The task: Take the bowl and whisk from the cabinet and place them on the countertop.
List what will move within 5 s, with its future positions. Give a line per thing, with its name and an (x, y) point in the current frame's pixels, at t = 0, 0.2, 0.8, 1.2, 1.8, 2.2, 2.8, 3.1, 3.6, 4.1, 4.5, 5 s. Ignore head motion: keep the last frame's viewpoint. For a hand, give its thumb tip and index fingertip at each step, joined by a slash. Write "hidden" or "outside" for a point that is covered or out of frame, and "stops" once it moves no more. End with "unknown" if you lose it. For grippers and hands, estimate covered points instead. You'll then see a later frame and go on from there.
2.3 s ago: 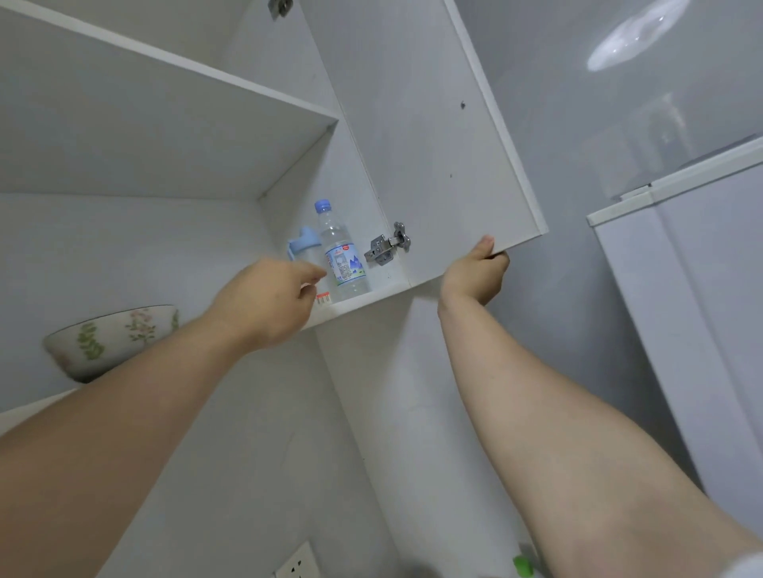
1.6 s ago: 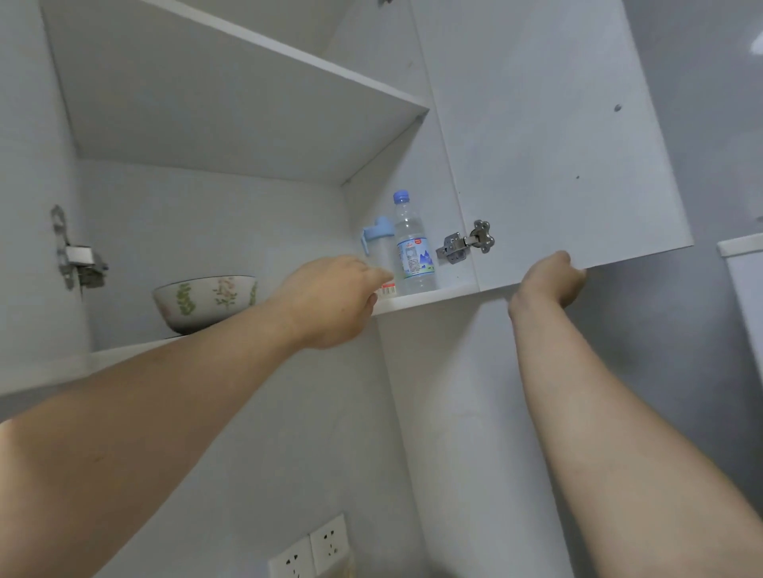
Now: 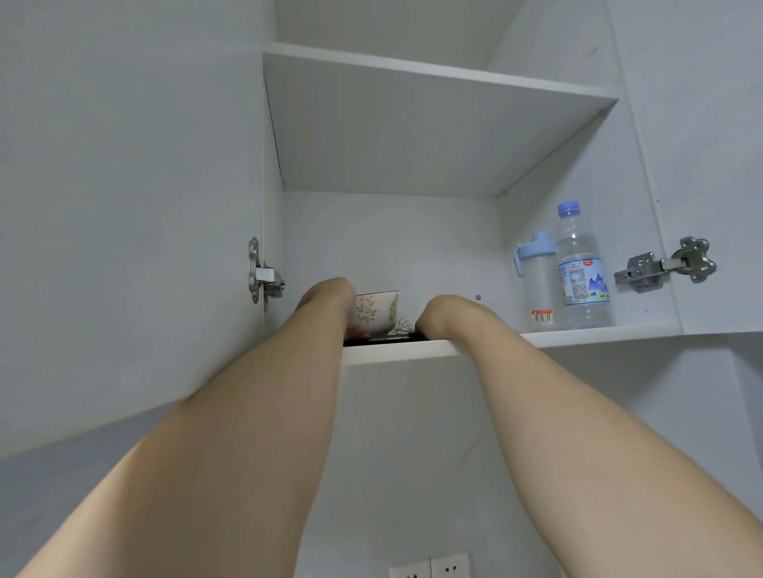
white floral ceramic bowl: hidden (363, 302) (364, 227) (424, 249) (470, 471) hidden hidden hidden outside outside outside outside
wire whisk with orange handle: (407, 327) (426, 291) (533, 189) (686, 203) hidden hidden hidden hidden outside outside outside outside
right hand: (423, 327)/(425, 328) (441, 307)/(437, 316) (493, 264)/(490, 270) (558, 264)/(530, 283) (642, 568)/outside unknown

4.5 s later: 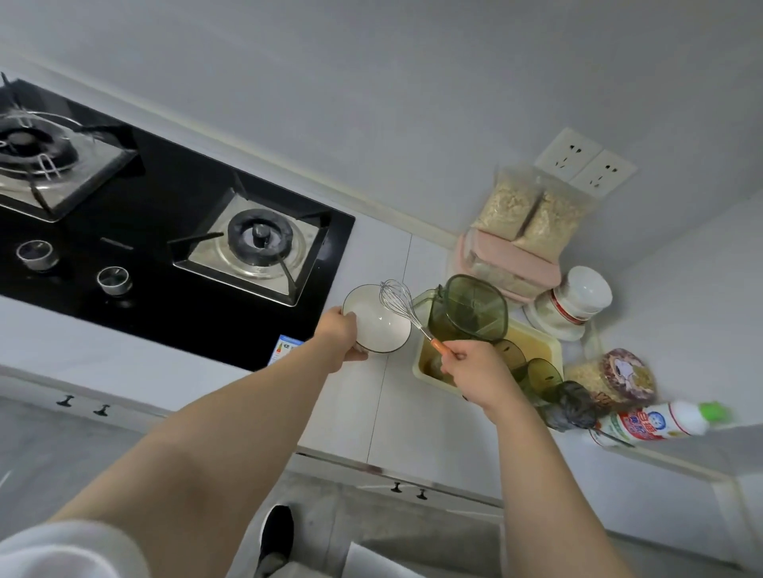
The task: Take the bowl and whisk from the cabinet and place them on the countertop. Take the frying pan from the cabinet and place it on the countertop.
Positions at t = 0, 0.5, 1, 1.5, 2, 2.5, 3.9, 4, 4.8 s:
wire whisk with orange handle: (415, 321) (400, 325) (384, 332) (386, 341) (393, 385) stops
left hand: (350, 319)/(353, 313) (343, 311)/(348, 317) (339, 317)/(346, 318) (334, 322)/(338, 322) (518, 223)/(542, 163) unknown
right hand: (447, 351)/(435, 358) (435, 349)/(424, 359) (410, 358)/(412, 347) (426, 357)/(431, 350) (626, 267)/(596, 242) unknown

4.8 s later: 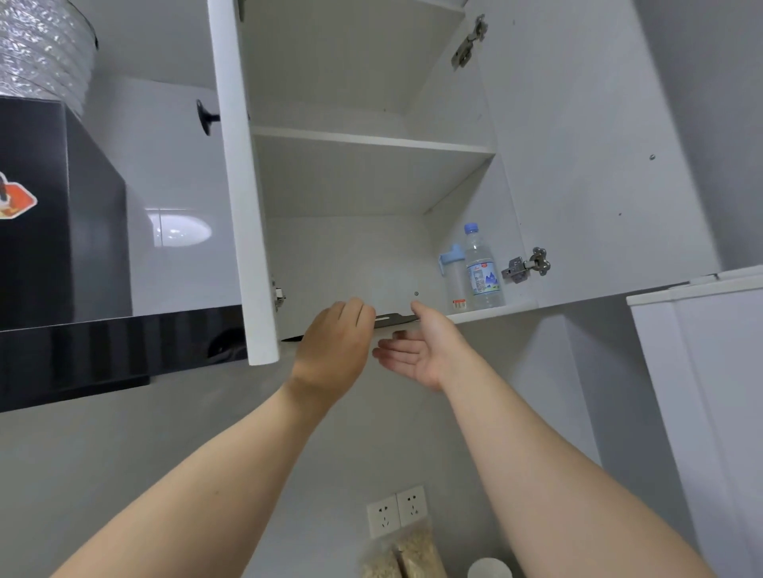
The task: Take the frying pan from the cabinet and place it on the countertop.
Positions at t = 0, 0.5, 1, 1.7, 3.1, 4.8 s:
black two-handled frying pan: (384, 321) (371, 335) (417, 321) outside hidden hidden
left hand: (344, 329)/(358, 332) (363, 372)/(339, 362) (367, 372)/(370, 360) outside unknown
right hand: (406, 307)/(390, 338) (407, 366)/(405, 359) (453, 388)/(444, 386) outside unknown

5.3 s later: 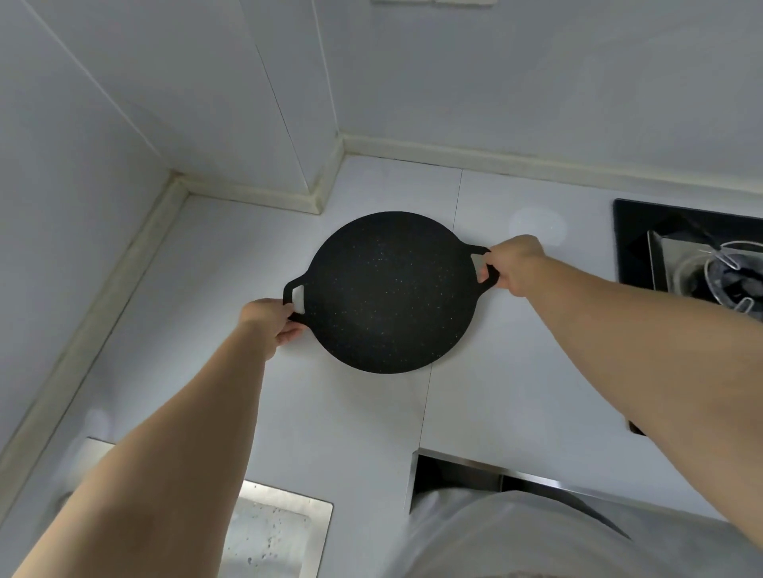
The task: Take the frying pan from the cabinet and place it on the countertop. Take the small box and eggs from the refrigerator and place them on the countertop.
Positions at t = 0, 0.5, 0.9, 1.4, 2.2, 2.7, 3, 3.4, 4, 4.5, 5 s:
black two-handled frying pan: (391, 292) (390, 282) (392, 282) (409, 287) (409, 287) hidden hidden hidden hidden hidden hidden
right hand: (483, 265)/(484, 258) (490, 268)/(488, 262) (498, 273)/(492, 270) (518, 224)/(507, 233) unknown

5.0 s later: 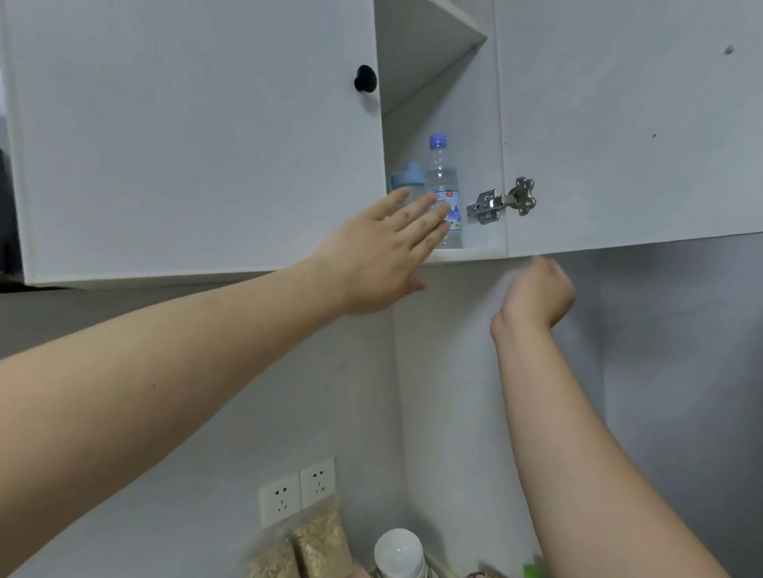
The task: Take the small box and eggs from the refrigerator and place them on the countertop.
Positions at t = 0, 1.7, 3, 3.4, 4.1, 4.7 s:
white cabinet door with black knob: (638, 101) (484, 39) (425, 155) stops
left hand: (428, 275)/(443, 212) (462, 248)/(487, 205) (438, 348)/(447, 279) outside outside unknown
right hand: (530, 270)/(541, 270) (499, 226)/(491, 265) (474, 262)/(474, 246) (505, 515)/(501, 452) unknown

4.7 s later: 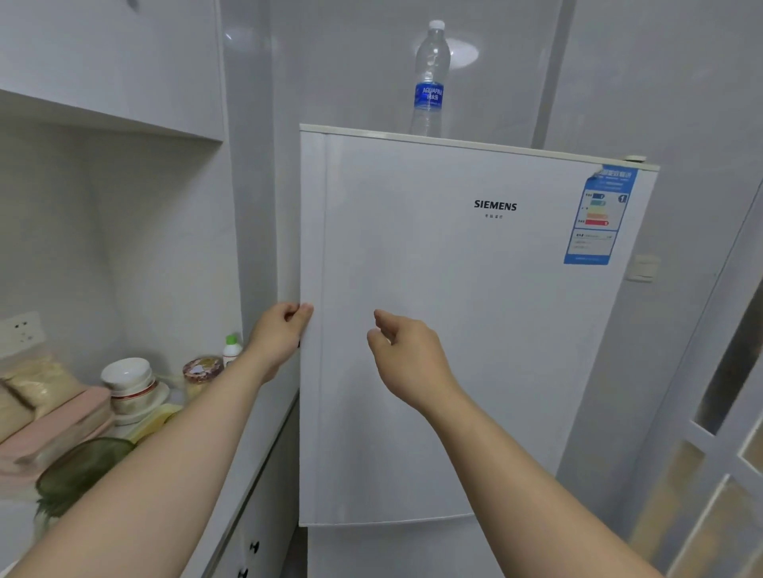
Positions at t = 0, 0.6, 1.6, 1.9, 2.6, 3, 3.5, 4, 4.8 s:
white refrigerator door: (459, 328) (464, 392) outside outside outside outside outside outside outside
left hand: (308, 304)/(309, 321) (350, 394)/(336, 407) outside (661, 563)/(681, 560) outside (747, 515)/(728, 483) (686, 482)/(696, 460) outside/(755, 559) outside
right hand: (378, 330)/(379, 309) (381, 424)/(404, 380) outside outside outside outside outside outside outside

